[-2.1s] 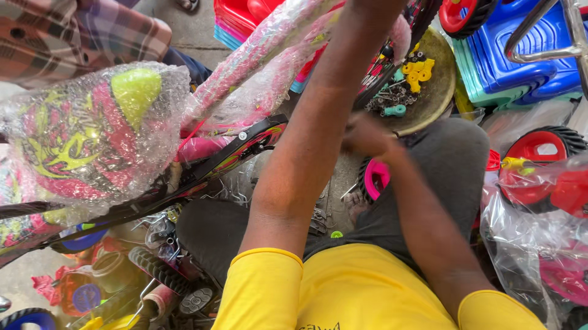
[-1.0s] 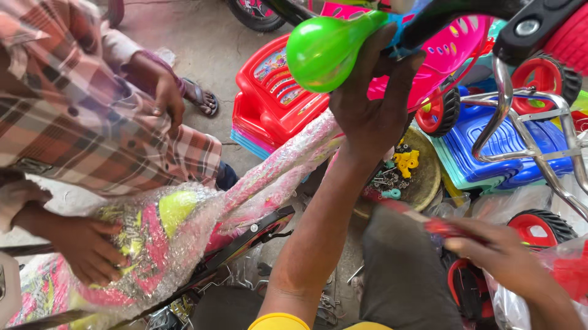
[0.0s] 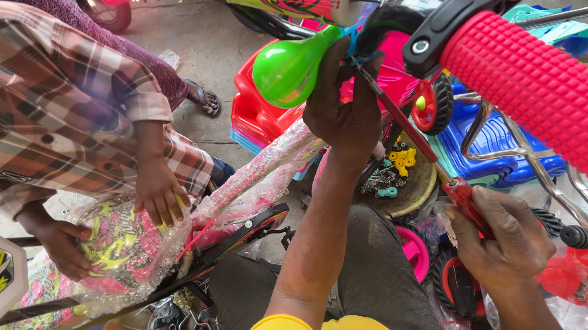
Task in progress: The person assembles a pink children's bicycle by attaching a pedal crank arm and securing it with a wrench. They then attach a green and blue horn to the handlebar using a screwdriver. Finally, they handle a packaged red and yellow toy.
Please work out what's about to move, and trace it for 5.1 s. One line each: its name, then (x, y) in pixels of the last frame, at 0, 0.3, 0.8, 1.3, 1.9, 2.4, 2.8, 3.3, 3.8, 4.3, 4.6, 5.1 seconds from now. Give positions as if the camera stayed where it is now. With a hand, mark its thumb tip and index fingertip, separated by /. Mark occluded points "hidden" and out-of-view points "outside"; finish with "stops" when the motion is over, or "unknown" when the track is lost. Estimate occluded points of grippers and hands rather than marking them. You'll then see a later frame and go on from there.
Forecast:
red-handled screwdriver: (430, 154) (428, 156) (424, 154) (422, 153) (409, 138) (406, 153) (404, 140) (396, 142) (393, 141) (396, 132) (397, 136) (418, 124)
green and blue bulb horn: (294, 68) (290, 68) (301, 69) (296, 63) (301, 58) (300, 68) (298, 61) (296, 65) (293, 67) (291, 58) (289, 54) (281, 57)
left hand: (364, 63)/(345, 42) (368, 59)/(345, 42) (375, 65)/(353, 47) (374, 59)/(348, 43) (373, 60)/(356, 42) (373, 61)/(355, 39) (378, 58)/(354, 39) (370, 57)/(347, 41) (375, 55)/(341, 38) (369, 55)/(338, 35) (370, 53)/(340, 33) (371, 49)/(334, 26)
right hand: (447, 205)/(474, 189) (450, 214)/(463, 187) (446, 197)/(469, 174) (447, 202)/(434, 176) (434, 182)/(442, 168) (430, 191)/(436, 173) (436, 194)/(431, 174) (426, 188)/(428, 175) (426, 191)/(425, 168) (421, 172)/(430, 162) (433, 172)/(420, 161) (430, 174)/(445, 161)

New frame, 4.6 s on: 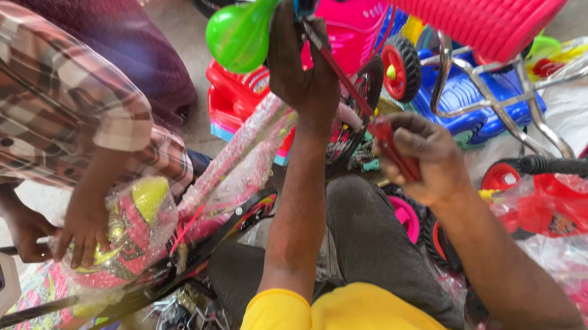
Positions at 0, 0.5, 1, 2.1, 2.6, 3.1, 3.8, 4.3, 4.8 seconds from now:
red-handled screwdriver: (364, 105) (382, 89) (377, 89) (374, 76) (381, 76) (390, 77) (385, 78) (377, 80) (365, 109)
green and blue bulb horn: (243, 35) (236, 40) (237, 44) (230, 45) (230, 39) (234, 39) (231, 38) (229, 42) (237, 38)
left hand: (323, 24)/(288, 6) (324, 20)/(282, 1) (311, 20)/outside (308, 15)/outside (310, 11)/(294, 1) (314, 10)/(298, 5) (308, 11)/outside (309, 16)/(288, 2) (320, 25)/(287, 5)
right hand: (402, 134)/(390, 125) (399, 136)/(413, 122) (389, 130)/(409, 110) (412, 115)/(409, 101) (397, 118)/(403, 102) (411, 119)/(411, 96) (409, 119)/(408, 95) (422, 118)/(405, 107) (388, 153)/(404, 121)

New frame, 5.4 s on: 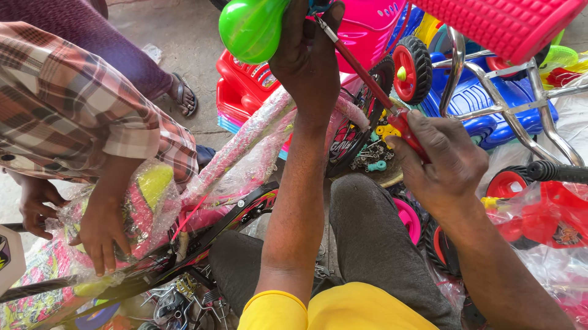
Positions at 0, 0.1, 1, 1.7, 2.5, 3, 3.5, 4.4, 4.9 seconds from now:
red-handled screwdriver: (377, 92) (374, 89) (373, 95) (374, 97) (322, 212) (320, 223) (317, 232) stops
pink children's bicycle: (223, 174) (223, 174) (223, 174) (223, 174) (202, 205) (197, 214) (190, 225) (191, 184) (190, 199)
green and blue bulb horn: (254, 26) (253, 25) (257, 21) (247, 24) (225, 52) hidden hidden hidden hidden
left hand: (337, 13)/outside (336, 12)/outside (331, 8)/outside (303, 59)/(265, 50) (258, 36)/(236, 40) unknown
right hand: (388, 137)/(411, 111) (388, 140)/(410, 113) (406, 136)/(392, 113) (398, 150)/(393, 132) (335, 228)/(336, 214) (328, 221)/(325, 217) (337, 164)/(340, 153) (311, 129)/(312, 123) (303, 129)/(314, 123)

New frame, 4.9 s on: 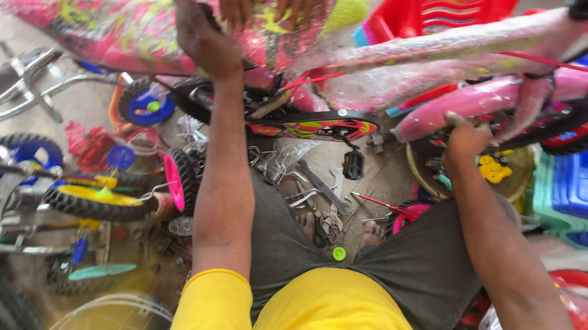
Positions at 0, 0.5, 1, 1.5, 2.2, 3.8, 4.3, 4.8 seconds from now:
pink children's bicycle: (303, 82) (329, 79) (324, 70) (318, 72) (279, 51) (203, 46) (220, 63) (239, 82)
left hand: (182, 6)/(208, 21) outside outside/(206, 6) outside/(209, 15) (87, 19)/(111, 22) (164, 10)/(174, 11) unknown
right hand: (447, 111)/(459, 115) (428, 125)/(437, 132) (390, 93)/(400, 94) (396, 82)/(404, 82) (364, 56)/(372, 48) (321, 0)/outside (338, 168)/(333, 145) (356, 147)/(355, 129)

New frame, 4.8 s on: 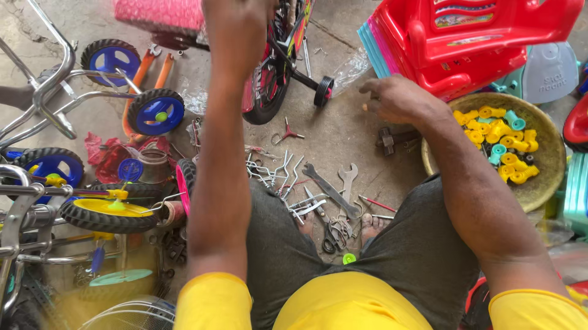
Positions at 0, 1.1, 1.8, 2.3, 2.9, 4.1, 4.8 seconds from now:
pink children's bicycle: (253, 41) (284, 71) stops
chrome tricycle with wrapped red and yellow front: (582, 208) (582, 208) outside outside outside outside (500, 149)
left hand: (269, 6)/(270, 12) outside outside outside outside outside (365, 199)/(369, 222)
right hand: (365, 105)/(364, 89) outside outside outside outside outside (560, 188)/(542, 186)

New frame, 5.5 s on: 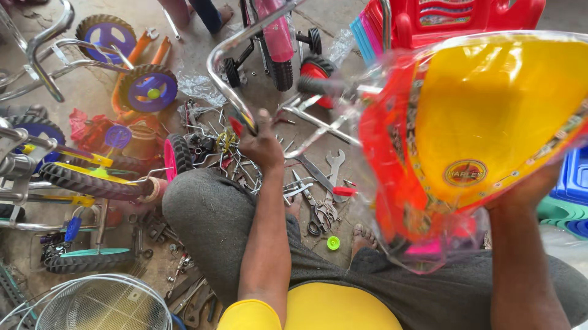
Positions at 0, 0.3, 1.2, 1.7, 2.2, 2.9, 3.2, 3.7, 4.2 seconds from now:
chrome tricycle with wrapped red and yellow front: (395, 128) (373, 151) (384, 164) (350, 150) (346, 144) (320, 123) (328, 116) (344, 111) (369, 108)
left hand: (261, 110)/(267, 125) (242, 103)/(239, 108) (347, 154)/(345, 146) (354, 179)/(348, 158) (360, 169)/(355, 155) (354, 164)/(353, 158) (352, 147)/(351, 141) (347, 140)/(351, 136) (334, 161)/(349, 135)
right hand: (487, 138)/(474, 139) (465, 135)/(453, 136) (457, 122)/(446, 124) (444, 89)/(430, 92) (422, 114)/(413, 121) (411, 138)/(407, 136) (410, 149)/(401, 142) (396, 154)/(386, 149) (411, 137)/(400, 136)

